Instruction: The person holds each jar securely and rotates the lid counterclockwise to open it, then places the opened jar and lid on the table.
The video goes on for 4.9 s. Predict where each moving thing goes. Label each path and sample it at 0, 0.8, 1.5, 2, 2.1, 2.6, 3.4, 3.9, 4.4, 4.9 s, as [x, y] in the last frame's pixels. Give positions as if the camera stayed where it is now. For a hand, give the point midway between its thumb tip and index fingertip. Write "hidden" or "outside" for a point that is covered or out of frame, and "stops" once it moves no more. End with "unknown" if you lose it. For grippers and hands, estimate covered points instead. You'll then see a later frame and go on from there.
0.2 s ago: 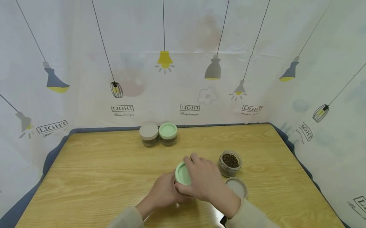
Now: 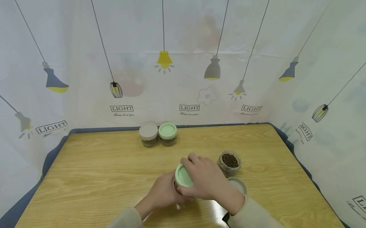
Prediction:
right hand: [181, 172] [183, 167] [180, 170] [181, 164] [181, 166] [180, 168] [183, 169] stops

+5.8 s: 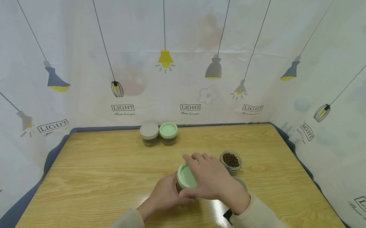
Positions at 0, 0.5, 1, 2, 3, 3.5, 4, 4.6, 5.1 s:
tall clear jar of coffee beans: [185, 189] [186, 188] [185, 189] [185, 189] [185, 188] [184, 189] [186, 188] [183, 185] [183, 177]
mint green lid: [188, 176] [188, 174] [187, 177] [188, 177] [187, 174] [187, 175] [187, 169] [191, 172] [201, 176]
right hand: [183, 170] [185, 171] [183, 174] [184, 173] [183, 171] [182, 171] [182, 167] [185, 169] [194, 171]

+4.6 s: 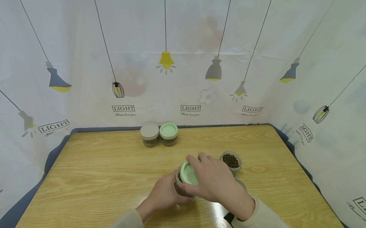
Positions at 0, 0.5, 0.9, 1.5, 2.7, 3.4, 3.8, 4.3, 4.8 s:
tall clear jar of coffee beans: [183, 186] [183, 177] [186, 174] [197, 164] [204, 162] stops
mint green lid: [191, 173] [201, 176] [212, 180] [219, 192] [219, 195] [217, 195] [213, 194] [210, 194] [210, 193]
left hand: [191, 180] [187, 180] [189, 175] [199, 166] [204, 162] [203, 161] [194, 164] [188, 172] [186, 174]
right hand: [186, 169] [195, 171] [204, 176] [210, 187] [210, 190] [207, 189] stops

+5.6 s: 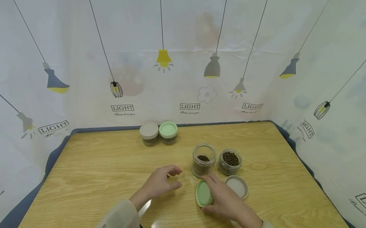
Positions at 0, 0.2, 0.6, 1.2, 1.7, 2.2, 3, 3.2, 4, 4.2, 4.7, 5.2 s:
mint green lid: [205, 193] [205, 192] [205, 192] [205, 192] [204, 192] [211, 185] stops
left hand: [183, 174] [182, 174] [181, 175] [180, 175] [179, 174] [170, 167] [148, 146] [146, 143] [152, 134] stops
right hand: [201, 188] [202, 187] [205, 188] [205, 190] [206, 190] [199, 192] [180, 187] [177, 187] stops

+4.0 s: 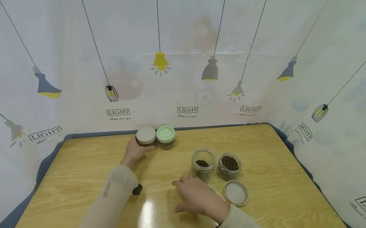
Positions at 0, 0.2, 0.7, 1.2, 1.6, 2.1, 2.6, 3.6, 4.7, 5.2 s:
short clear jar with brown contents: [147, 144] [147, 144] [147, 144] [146, 145] [146, 149] [148, 159] [153, 173] [169, 196] [171, 198] [170, 199]
grey lid: [146, 135] [145, 135] [146, 135] [145, 135] [145, 139] [148, 150] [153, 162] [171, 187] [177, 190] [177, 192]
left hand: [149, 139] [150, 139] [150, 138] [150, 139] [150, 142] [153, 151] [157, 162] [174, 185] [180, 188] [181, 189]
right hand: [174, 193] [174, 194] [174, 194] [175, 194] [175, 195] [175, 196] [177, 195] [172, 183] stops

